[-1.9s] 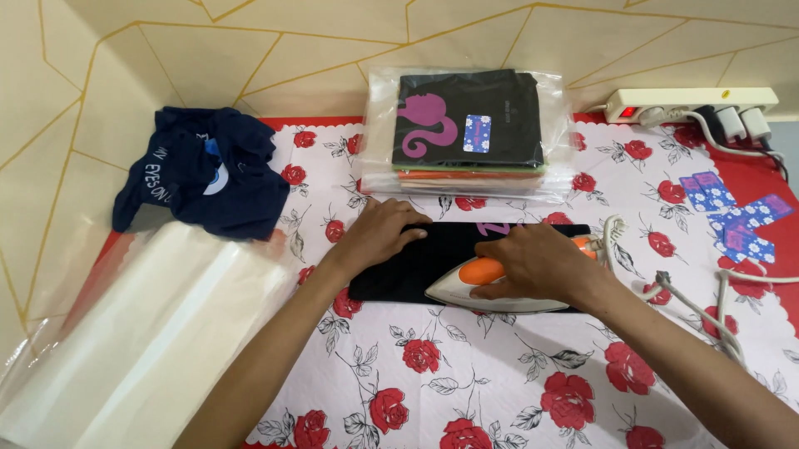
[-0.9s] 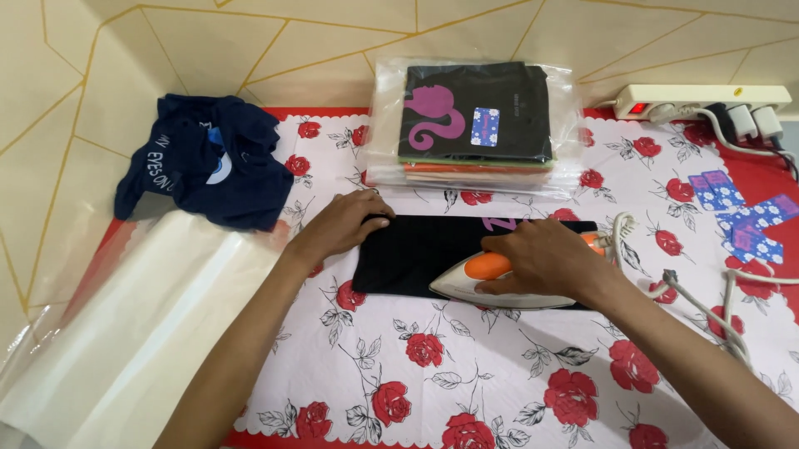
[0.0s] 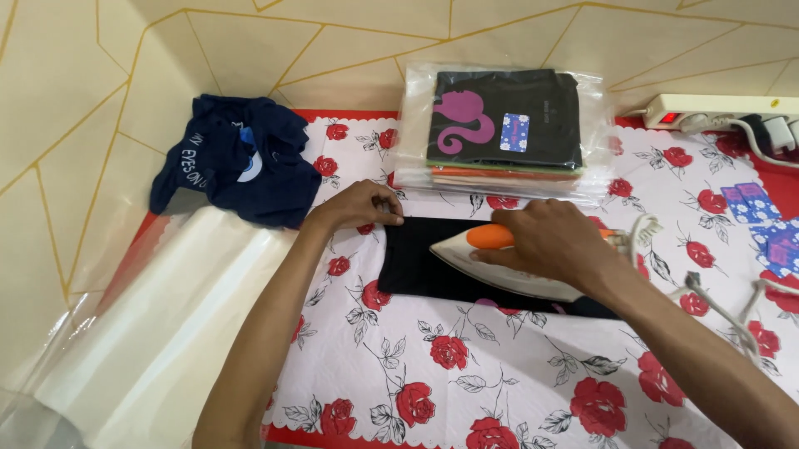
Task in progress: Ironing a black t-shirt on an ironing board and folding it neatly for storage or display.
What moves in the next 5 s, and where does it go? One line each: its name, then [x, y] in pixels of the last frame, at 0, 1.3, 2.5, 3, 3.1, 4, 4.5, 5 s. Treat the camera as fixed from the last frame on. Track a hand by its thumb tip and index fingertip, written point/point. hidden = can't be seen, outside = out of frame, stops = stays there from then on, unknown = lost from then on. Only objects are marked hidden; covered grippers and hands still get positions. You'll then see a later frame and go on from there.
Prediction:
white and orange clothes iron: [522, 263] [483, 251] [472, 270] [465, 273] [467, 270] [502, 257] [512, 260] [565, 265]
right hand: [477, 263]/[500, 232] [432, 246]/[452, 219] [435, 282]/[439, 252] [426, 288]/[433, 254] [426, 283]/[436, 250] [449, 248]/[470, 226] [462, 253]/[482, 227] [517, 251]/[540, 230]

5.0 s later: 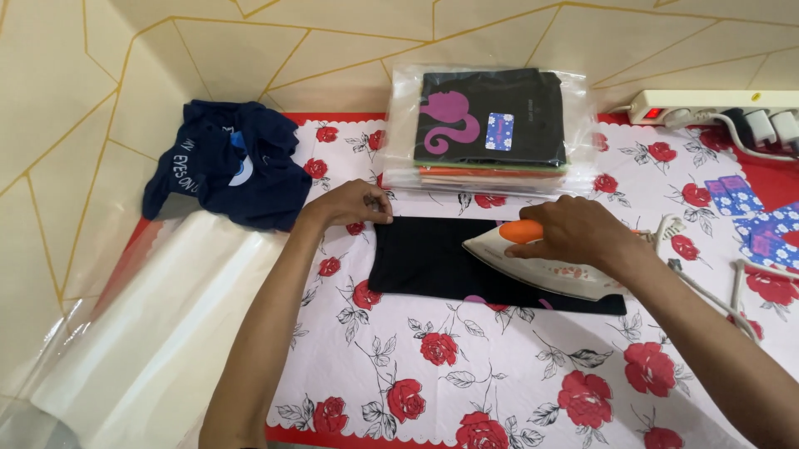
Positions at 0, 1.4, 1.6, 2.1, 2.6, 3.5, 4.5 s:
white and orange clothes iron: [552, 262] [566, 272] [556, 276] [522, 282] [569, 276] [701, 289] [666, 241]
right hand: [504, 249]/[528, 227] [526, 281]/[541, 251] [514, 281]/[528, 254] [479, 287]/[491, 257] [516, 262]/[540, 238] [646, 243]/[691, 247] [621, 221]/[660, 219]

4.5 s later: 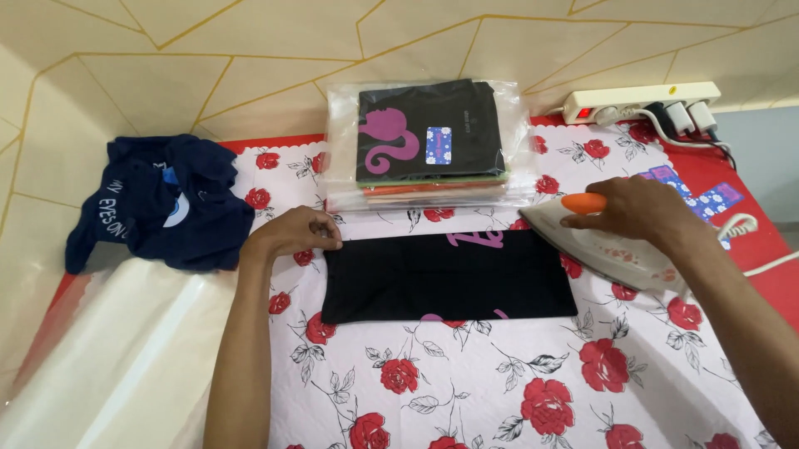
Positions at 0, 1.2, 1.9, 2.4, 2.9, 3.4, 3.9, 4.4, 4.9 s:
white and orange clothes iron: [604, 239] [649, 146] [643, 148] stops
left hand: [341, 246]/[339, 246] [343, 255]/[346, 241] [349, 258]/[357, 241] [342, 273]/[351, 260] [345, 295]/[348, 284] [323, 273]/[311, 262] [415, 275]/[411, 267] [411, 278]/[404, 273] [399, 288]/[381, 288]
right hand: [562, 223]/[598, 217] [681, 145]/[674, 141] [409, 264]/[402, 232] [389, 275]/[386, 265] [382, 316]/[381, 307] [507, 200]/[524, 181] [512, 277]/[510, 258] [511, 305]/[522, 290] [714, 143]/[706, 157]

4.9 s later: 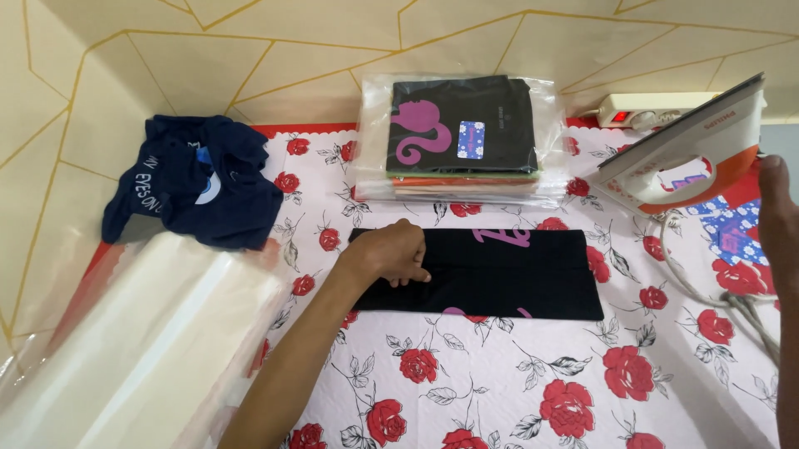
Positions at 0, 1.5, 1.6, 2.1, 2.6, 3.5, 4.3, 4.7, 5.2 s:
white and orange clothes iron: [693, 153] [441, 274] [438, 272] [436, 275] [430, 277] [437, 278] [444, 280] [492, 328] [649, 163]
left hand: [425, 281]/[408, 279] [340, 240]/[343, 237] [342, 247]/[345, 243] [353, 254]/[353, 250] [353, 253]/[353, 250] [340, 248]/[347, 243] [344, 248]/[346, 246] [346, 249]/[347, 247] [347, 240]/[346, 252]
right hand: [765, 154]/[753, 170] [403, 275]/[422, 255] [397, 278]/[416, 255] [392, 285]/[407, 262] [386, 288]/[402, 263] [402, 294]/[412, 271] [408, 291]/[421, 270] [463, 356]/[461, 328] [701, 157]/[680, 158]

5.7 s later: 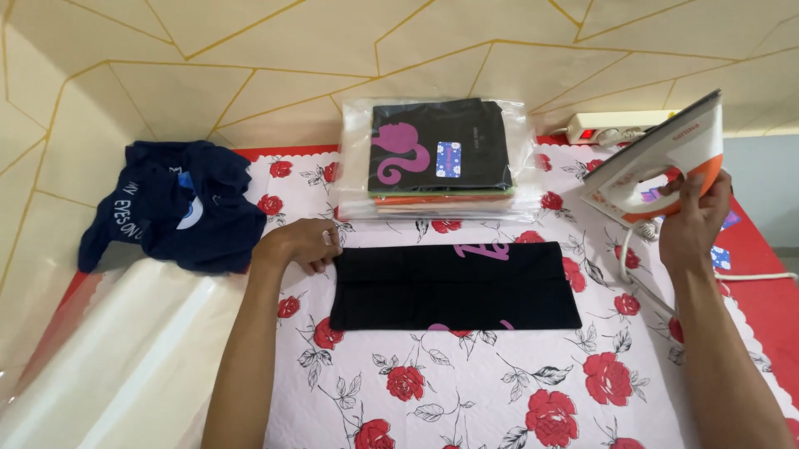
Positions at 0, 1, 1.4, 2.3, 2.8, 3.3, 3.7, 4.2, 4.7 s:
black t-shirt with pink print: [453, 287] [445, 286] [422, 278] [416, 285] [455, 286] [452, 319] [455, 321] [455, 325] [461, 293]
left hand: [338, 251]/[335, 252] [332, 249]/[336, 242] [315, 250]/[315, 243] [406, 236]/[412, 220] [433, 253]/[440, 230] [411, 286]/[399, 291] [433, 260]/[435, 253] [452, 275]/[450, 255] [444, 244]/[446, 241]
right hand: [703, 171]/[692, 169] [326, 341]/[318, 322] [311, 321]/[297, 314] [455, 304]/[456, 290] [519, 294]/[515, 275] [508, 290]/[511, 282] [500, 298]/[503, 268] [487, 312]/[489, 286] [498, 306]/[507, 251]

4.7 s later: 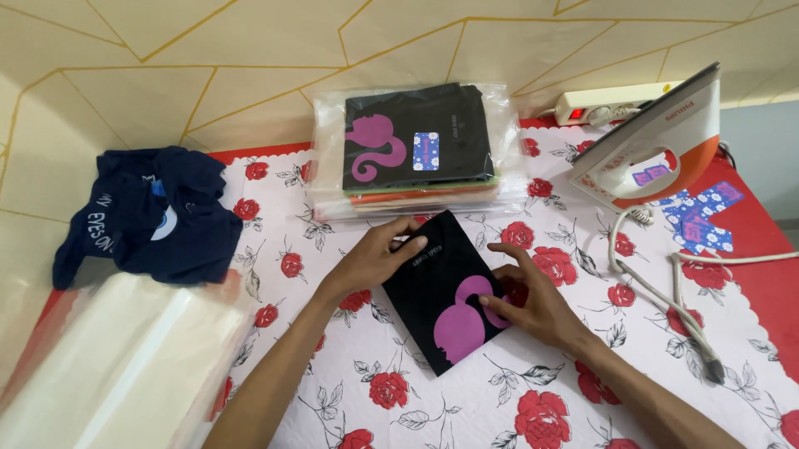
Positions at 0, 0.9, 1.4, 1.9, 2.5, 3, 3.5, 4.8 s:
black t-shirt with pink print: [444, 292] [471, 301] [471, 301] [471, 301] [461, 310] [446, 308] [439, 306] [375, 294]
left hand: [423, 242]/[426, 238] [475, 297]/[470, 252] [477, 301]/[470, 252] [478, 300]/[471, 251] [430, 272]/[428, 265] [408, 258]/[411, 250] [396, 273]/[397, 249] [395, 356]/[459, 314]
right hand: [483, 304]/[492, 245] [464, 332]/[474, 264] [463, 334]/[471, 265] [474, 313]/[476, 262] [494, 278]/[494, 248] [497, 274]/[499, 255] [500, 279]/[497, 245] [477, 320]/[476, 252]

